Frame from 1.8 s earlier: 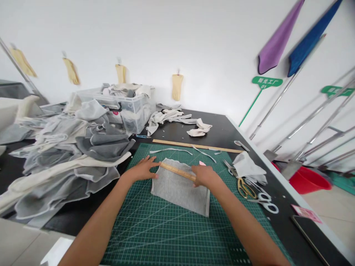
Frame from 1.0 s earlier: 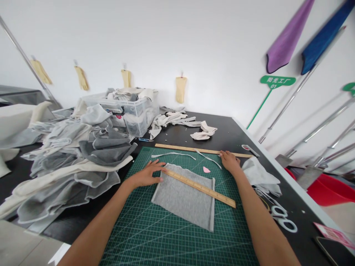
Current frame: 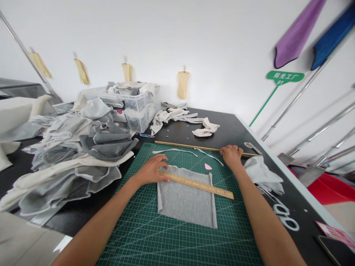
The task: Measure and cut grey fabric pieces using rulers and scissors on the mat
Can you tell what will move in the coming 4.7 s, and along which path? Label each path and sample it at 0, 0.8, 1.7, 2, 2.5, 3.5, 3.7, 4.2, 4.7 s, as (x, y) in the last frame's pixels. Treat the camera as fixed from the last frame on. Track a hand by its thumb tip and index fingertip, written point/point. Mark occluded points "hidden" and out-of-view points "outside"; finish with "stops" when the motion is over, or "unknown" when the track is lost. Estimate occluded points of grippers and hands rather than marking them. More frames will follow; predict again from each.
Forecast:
long wooden ruler: (207, 149) (209, 167) (229, 193) (239, 185) (232, 200) (207, 212) (199, 209) (196, 208) (201, 213)
left hand: (169, 182)/(167, 171) (174, 166)/(175, 162) (197, 223)/(204, 205) (182, 210)/(190, 197) (185, 192)/(178, 185) (157, 199)/(156, 198) (152, 202)/(156, 194) (159, 210)/(156, 197) (157, 208)/(158, 199)
right hand: (223, 150)/(222, 152) (216, 170)/(222, 170) (220, 182)/(220, 183) (214, 185)/(216, 184) (199, 193)/(194, 196) (201, 206)/(199, 203) (201, 211)/(208, 204) (211, 219)/(214, 203) (203, 213)/(201, 208)

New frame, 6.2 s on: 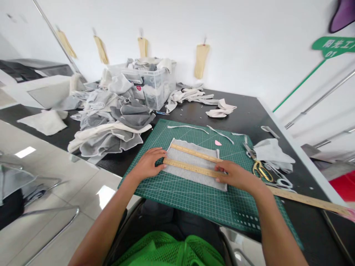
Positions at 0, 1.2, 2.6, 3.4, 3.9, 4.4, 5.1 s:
long wooden ruler: (241, 181) (233, 180) (221, 182) (217, 182) (215, 179) (212, 178) (210, 179)
left hand: (165, 165)/(168, 158) (184, 175)/(189, 167) (158, 164)/(164, 158) (173, 172)/(175, 171) (171, 169)/(176, 170) (171, 169)/(176, 170) (172, 171)/(172, 172)
right hand: (219, 179)/(217, 173) (210, 169)/(212, 174) (198, 179)/(199, 177) (212, 172)/(214, 177) (219, 187)/(220, 180) (204, 208)/(208, 189) (211, 205)/(223, 191)

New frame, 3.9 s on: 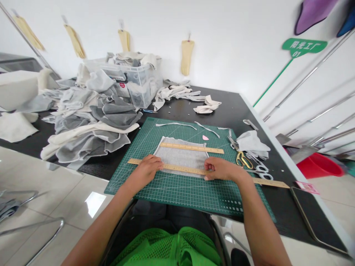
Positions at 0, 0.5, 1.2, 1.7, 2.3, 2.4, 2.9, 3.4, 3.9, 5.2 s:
right hand: (207, 179)/(207, 173) (193, 200)/(196, 182) (200, 196)/(210, 183) (209, 176)/(207, 173) (214, 176)/(213, 174) (214, 175)/(214, 174) (221, 176)/(213, 172) (220, 177)/(214, 175) (220, 176)/(216, 176) (218, 178)/(211, 176)

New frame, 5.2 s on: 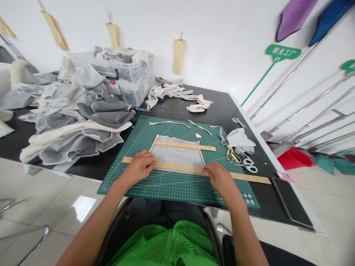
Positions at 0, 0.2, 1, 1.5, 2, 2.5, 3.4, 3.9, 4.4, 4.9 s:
short wooden ruler: (185, 146) (185, 146) (185, 146) (185, 146) (185, 146) (185, 146) (180, 144) (182, 145) (181, 122) (182, 137)
left hand: (156, 166)/(158, 164) (153, 163)/(157, 162) (152, 164)/(153, 165) (150, 162)/(149, 165) (149, 162)/(144, 168) (167, 170)/(166, 152) (166, 164)/(159, 147) (162, 163)/(153, 144) (161, 162)/(153, 145) (160, 161)/(154, 145)
right hand: (210, 173)/(204, 171) (211, 172)/(205, 171) (197, 171)/(192, 170) (195, 170)/(190, 168) (192, 168)/(187, 166) (192, 168)/(190, 166) (182, 145)/(179, 143) (186, 145)/(185, 144) (190, 135)/(190, 134) (183, 137)/(183, 134)

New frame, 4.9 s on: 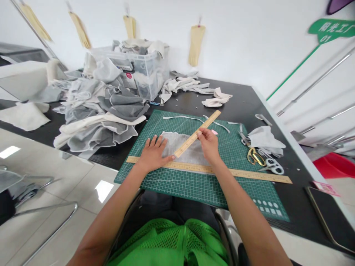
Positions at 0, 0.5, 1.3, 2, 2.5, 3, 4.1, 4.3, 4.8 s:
short wooden ruler: (198, 133) (191, 137) stops
left hand: (173, 156)/(167, 140) (165, 146)/(167, 141) unknown
right hand: (199, 132)/(199, 130) (190, 138)/(191, 134) (201, 146)/(203, 137) (204, 167)/(204, 163) (207, 169)/(206, 166) (207, 169)/(207, 167) (209, 168)/(208, 167) (212, 164)/(212, 164) (222, 171)/(217, 169)

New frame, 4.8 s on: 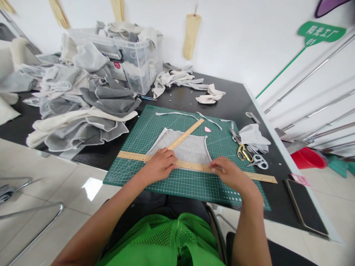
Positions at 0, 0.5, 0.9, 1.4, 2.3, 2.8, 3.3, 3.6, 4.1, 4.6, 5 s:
long wooden ruler: (194, 166) (196, 167) (197, 169) (196, 168) (201, 168) (205, 170) stops
left hand: (177, 166)/(177, 165) (177, 167)/(178, 165) (178, 167)/(178, 166) (178, 167)/(179, 165) (177, 166)/(179, 165) (174, 159)/(176, 160) (157, 148)/(160, 147) (153, 149)/(158, 145) (149, 148)/(154, 146) (150, 149)/(153, 143) (150, 147)/(152, 143)
right hand: (214, 168)/(209, 167) (219, 173)/(212, 169) (221, 174)/(214, 171) (221, 174)/(212, 170) (194, 167)/(190, 170) (194, 168)/(189, 170) (194, 168)/(190, 169) (194, 168)/(190, 170) (193, 167)/(190, 169) (193, 167)/(185, 163) (192, 166)/(185, 164)

